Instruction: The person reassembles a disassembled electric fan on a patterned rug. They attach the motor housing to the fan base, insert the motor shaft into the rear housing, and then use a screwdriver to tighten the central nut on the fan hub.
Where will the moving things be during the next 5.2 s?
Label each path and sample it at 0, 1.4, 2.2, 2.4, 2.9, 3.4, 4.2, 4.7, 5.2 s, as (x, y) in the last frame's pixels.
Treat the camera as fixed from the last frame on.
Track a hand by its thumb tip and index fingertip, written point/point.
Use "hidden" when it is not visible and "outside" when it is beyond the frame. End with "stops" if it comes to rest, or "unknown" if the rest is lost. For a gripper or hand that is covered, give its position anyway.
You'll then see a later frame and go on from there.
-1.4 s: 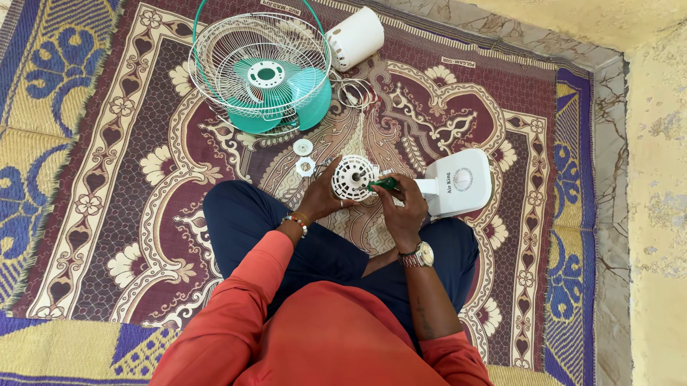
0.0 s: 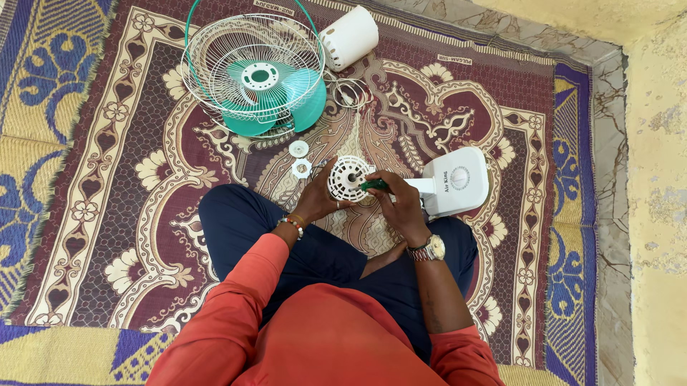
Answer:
white fan base with motor: (386, 182) (393, 184) (387, 183) (388, 185) (388, 185) (388, 185) (388, 185) (365, 180) (364, 176)
green-handled screwdriver: (372, 184) (400, 195) hidden hidden hidden (304, 76) (288, 162) (301, 198) (313, 193)
left hand: (353, 207)/(336, 157) (351, 205)/(334, 155) (336, 208)/(318, 167) (321, 216)/(322, 205) (321, 215)/(323, 200) (300, 91)/(292, 93) (300, 165)/(305, 174) (314, 202)/(307, 199) (321, 200)/(323, 203)
right hand: (369, 190)/(372, 176) (386, 193)/(394, 180) (360, 214)/(346, 200) (356, 217)/(343, 203) (322, 217)/(310, 203) (221, 313)/(236, 271) (323, 258)/(337, 254) (354, 211)/(371, 160) (334, 210)/(351, 149)

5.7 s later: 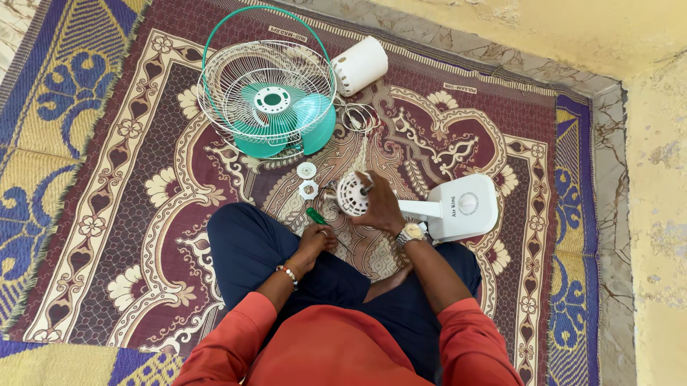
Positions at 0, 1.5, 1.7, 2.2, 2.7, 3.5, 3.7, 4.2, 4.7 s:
white fan base with motor: (372, 197) (431, 180) (416, 176) (417, 185) (427, 189) stops
green-handled screwdriver: (320, 220) (337, 243) stops
left hand: (328, 233)/(333, 232) (337, 211)/(340, 199) (333, 225)/(340, 202) (339, 211)/(341, 202) (359, 211)/(356, 184) (396, 186)/(394, 160) (396, 193)/(384, 161) (387, 215)/(380, 194) (387, 207)/(383, 189)
right hand: (349, 220)/(358, 170) (459, 201)/(469, 152) (437, 198)/(452, 150) (438, 207)/(446, 171) (453, 212)/(448, 184) (459, 195)/(455, 168) stops

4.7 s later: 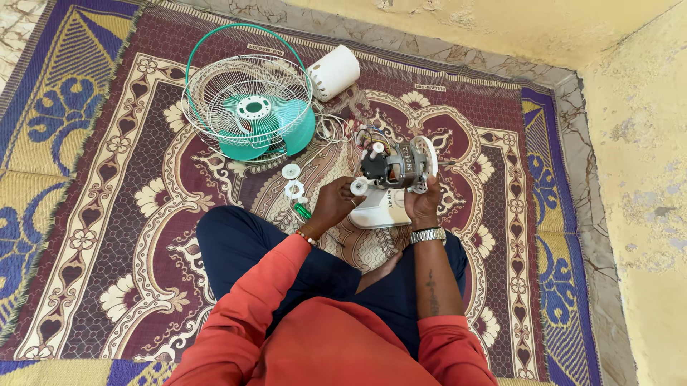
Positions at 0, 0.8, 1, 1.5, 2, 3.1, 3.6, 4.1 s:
left hand: (364, 198)/(359, 182) (366, 193)/(361, 175) (366, 194)/(362, 176) (369, 198)/(365, 180) (360, 186)/(359, 163) (374, 178)/(374, 163) (385, 186)/(378, 171) (358, 200)/(362, 190)
right hand: (429, 176)/(419, 155) (433, 180)/(416, 161) (435, 189)/(423, 167) (418, 199)/(424, 194) (419, 197)/(426, 196) (394, 211)/(398, 203) (408, 188)/(385, 181) (393, 183)/(382, 183)

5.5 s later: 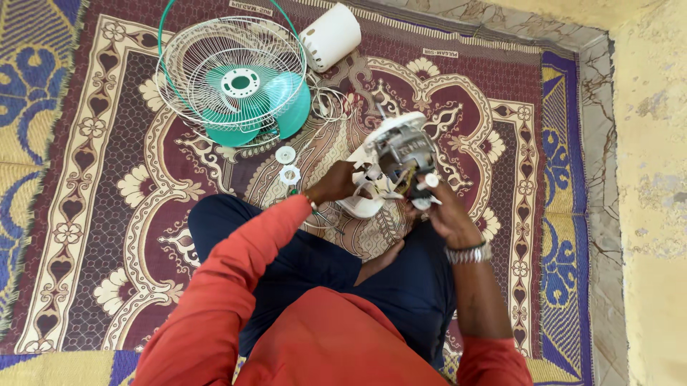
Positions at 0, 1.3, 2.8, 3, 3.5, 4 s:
white fan base with motor: (397, 161) (374, 170) (397, 151) (398, 153) (396, 150) (392, 152)
left hand: (368, 198)/(370, 172) (367, 184)/(362, 177) (396, 183)/(351, 121) (385, 172)/(366, 115) (381, 184)/(383, 155) (373, 173)/(376, 164)
right hand: (426, 177)/(409, 182) (416, 163)/(422, 178) (460, 139)/(439, 142) (448, 147)/(428, 149) (445, 135)/(428, 145) (437, 136)/(428, 153)

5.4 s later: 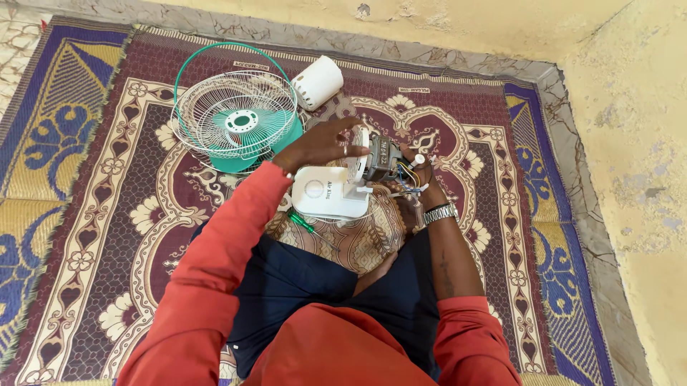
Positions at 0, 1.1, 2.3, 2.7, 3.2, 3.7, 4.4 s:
white fan base with motor: (368, 167) (367, 167) (364, 165) (367, 210) stops
white cylindrical motor cover: (317, 83) (317, 83) (361, 27) (436, 101) (447, 113) (469, 119) (464, 126)
left hand: (364, 154)/(358, 121) (351, 122)/(362, 126) (357, 50)/(334, 29) (427, 131)/(421, 107) (450, 151)/(418, 95) (457, 163)/(438, 91) (391, 215)/(388, 205)
right hand: (404, 145)/(394, 154) (403, 151)/(394, 158) (403, 153)/(389, 163) (427, 159)/(401, 160) (483, 161)/(434, 139) (472, 167)/(434, 142) (459, 168)/(435, 151)

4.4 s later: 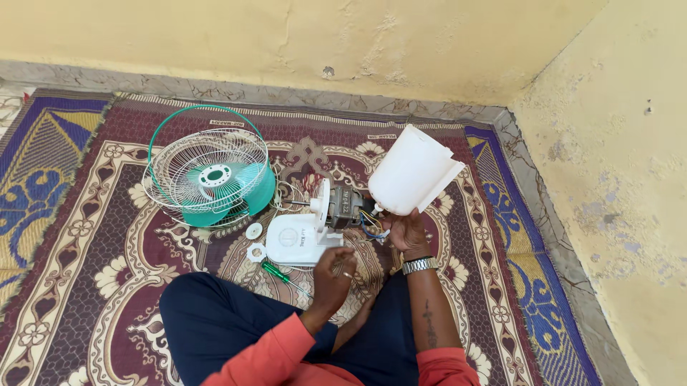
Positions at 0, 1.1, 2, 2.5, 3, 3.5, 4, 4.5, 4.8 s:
white cylindrical motor cover: (414, 172) (441, 188) (388, 230) (379, 239) (425, 234) (413, 242) (409, 228) (398, 223) (394, 220)
left hand: (355, 259)/(352, 249) (354, 241)/(354, 226) (352, 236)/(351, 221) (351, 236)/(354, 227) (351, 237)/(354, 224) (352, 238)/(356, 225) (353, 238)/(358, 226) (350, 239)/(356, 226) (353, 247)/(357, 229)
right hand: (415, 210)/(394, 195) (432, 227)/(417, 204) (381, 266)/(380, 235) (367, 249)/(389, 221) (427, 268)/(462, 230) (420, 287)/(455, 236) (424, 267)/(448, 213) (409, 260)/(431, 204) (406, 255)/(424, 202)

